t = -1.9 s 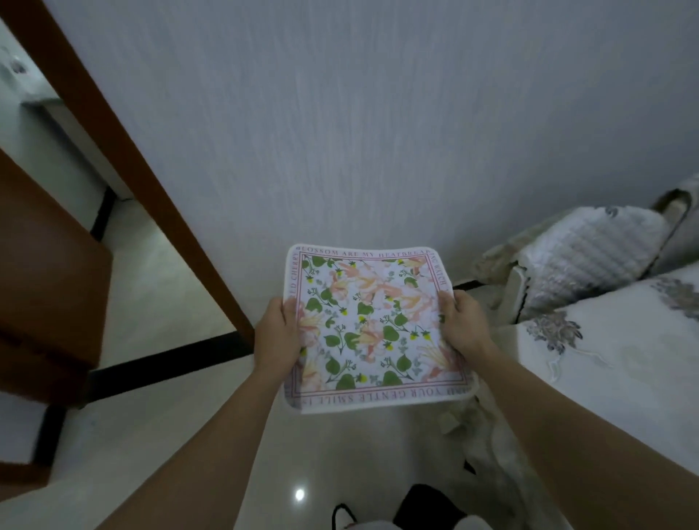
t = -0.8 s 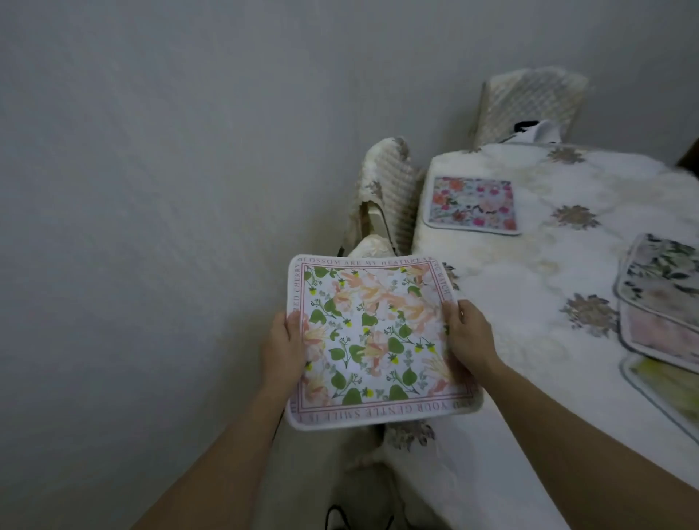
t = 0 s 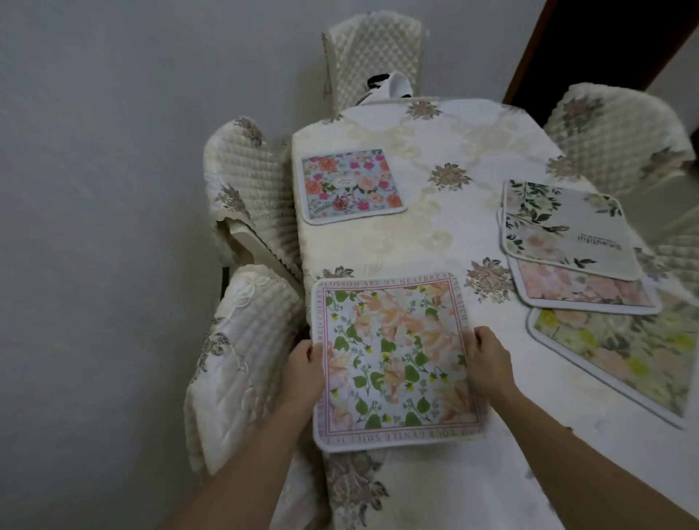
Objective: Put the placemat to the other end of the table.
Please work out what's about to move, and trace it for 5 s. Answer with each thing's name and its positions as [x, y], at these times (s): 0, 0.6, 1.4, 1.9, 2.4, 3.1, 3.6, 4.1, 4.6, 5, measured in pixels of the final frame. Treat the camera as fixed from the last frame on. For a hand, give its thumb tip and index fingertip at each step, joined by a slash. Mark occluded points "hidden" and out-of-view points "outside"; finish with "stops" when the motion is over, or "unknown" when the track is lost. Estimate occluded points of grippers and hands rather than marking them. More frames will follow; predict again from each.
left hand: [317, 342]/[327, 357] [322, 353]/[323, 349] [366, 350]/[359, 324] [374, 353]/[356, 321] [417, 344]/[406, 306] [647, 518]/[650, 458] outside outside outside outside
right hand: [468, 329]/[467, 348] [459, 330]/[455, 341] [400, 340]/[402, 319] [413, 348]/[429, 314] [437, 349]/[448, 314] outside outside outside outside outside

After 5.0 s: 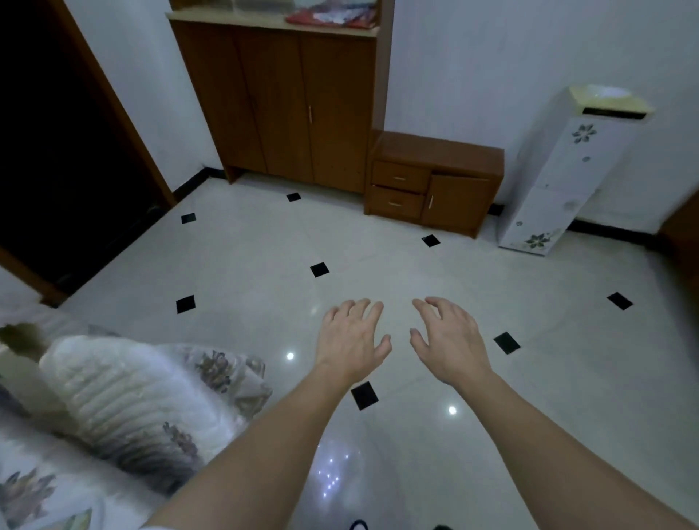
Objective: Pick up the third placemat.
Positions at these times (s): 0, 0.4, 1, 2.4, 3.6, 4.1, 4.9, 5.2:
left hand: [386, 336]/[373, 309] [360, 247]/[350, 227] [260, 191]/[241, 183] outside outside outside outside outside
right hand: [416, 332]/[421, 306] [388, 241]/[389, 224] [283, 181]/[275, 171] outside outside outside outside outside

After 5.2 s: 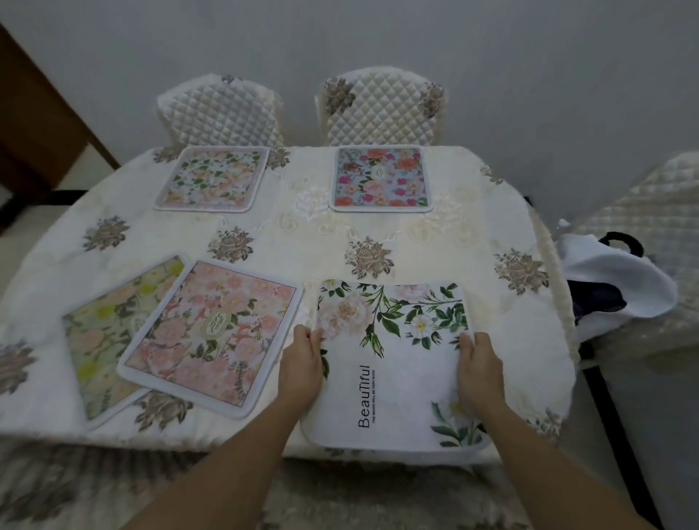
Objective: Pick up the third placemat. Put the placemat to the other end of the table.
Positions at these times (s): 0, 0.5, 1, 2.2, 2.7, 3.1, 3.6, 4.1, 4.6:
white 'Beautiful' placemat: [391, 364] [387, 349] [384, 357] stops
pink floral placemat: [215, 331] [215, 331] [215, 331] [215, 331] [215, 331] [215, 331] [215, 331] [249, 338] [244, 343]
left hand: [317, 331]/[315, 346] [319, 331]/[317, 346] [314, 341]/[318, 350] [375, 359]/[365, 327] [365, 355]/[351, 322] [293, 358]/[279, 325] [187, 338]/[183, 312] [173, 322]/[164, 300] [157, 302]/[156, 309]
right hand: [467, 335]/[465, 352] [454, 330]/[453, 344] [454, 341]/[452, 352] [383, 362]/[399, 330] [403, 358]/[426, 327] [352, 344]/[371, 317] [268, 339]/[293, 316] [261, 346]/[269, 345] [266, 326]/[270, 337]

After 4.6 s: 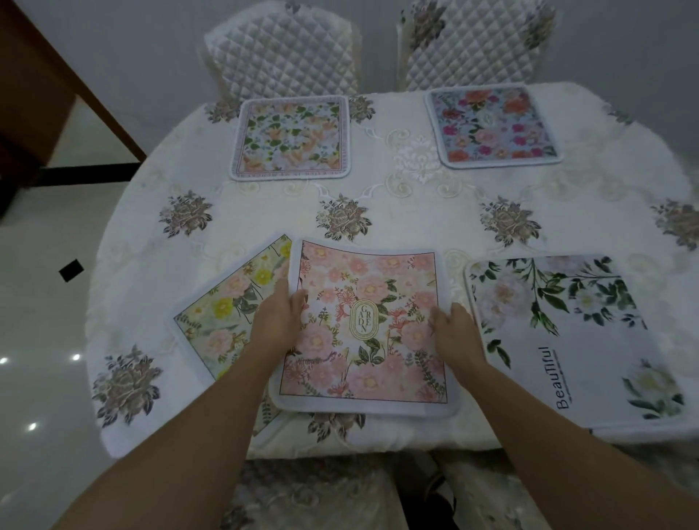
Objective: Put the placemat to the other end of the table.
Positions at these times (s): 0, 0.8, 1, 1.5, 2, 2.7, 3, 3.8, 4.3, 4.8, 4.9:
pink floral placemat: [365, 325] [597, 356] outside outside outside outside outside outside outside outside [694, 185]
left hand: [302, 289]/[295, 297] [510, 269]/[488, 288] outside/[672, 343] outside outside outside outside outside outside [688, 227]/[695, 234] [682, 233]/[688, 239]
right hand: [437, 307]/[436, 320] outside outside outside outside outside outside outside outside outside [681, 127]/[695, 135]

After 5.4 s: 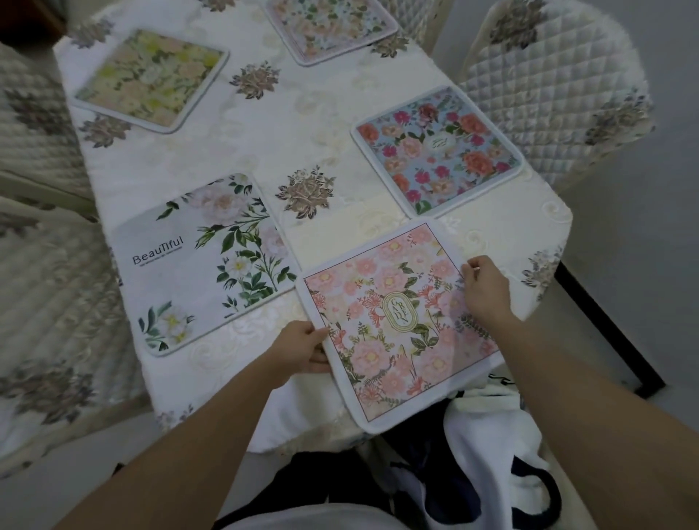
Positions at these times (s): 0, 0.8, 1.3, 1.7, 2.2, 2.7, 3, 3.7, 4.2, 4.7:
left hand: [327, 333]/[333, 339] [328, 342]/[307, 366] [361, 352]/[355, 311] [370, 366]/[363, 324] [379, 337]/[356, 296] [348, 329]/[322, 285] [277, 335]/[248, 286] outside outside outside
right hand: [466, 265]/[466, 270] [465, 274]/[464, 262] [459, 281]/[463, 263] [459, 282]/[461, 264] [393, 310]/[398, 272] [410, 296]/[419, 261] [312, 306]/[313, 259] outside outside outside

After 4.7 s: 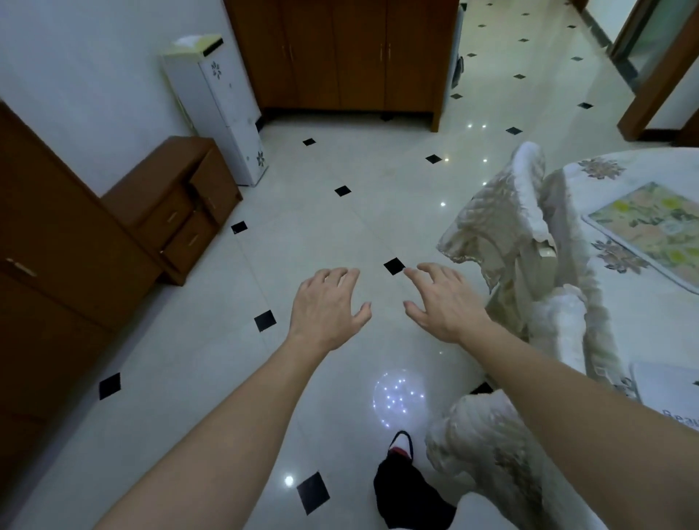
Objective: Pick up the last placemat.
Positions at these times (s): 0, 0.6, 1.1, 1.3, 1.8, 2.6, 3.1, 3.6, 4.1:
yellow-green floral placemat: [655, 229] [655, 229] [655, 229] [655, 229] [655, 229] [655, 229] [666, 230] [671, 223] [675, 225]
left hand: [365, 303]/[352, 274] [377, 187]/[368, 174] [391, 135]/[391, 126] [419, 121]/[422, 115] [533, 129]/[545, 120] [632, 187]/[635, 183] [634, 196]/[629, 188] [658, 181]/[648, 183] [677, 183]/[662, 193]
right hand: [407, 302]/[409, 270] [407, 187]/[411, 170] [416, 140]/[426, 128] [445, 127]/[460, 116] [564, 147]/[588, 142] [694, 237]/outside outside outside outside

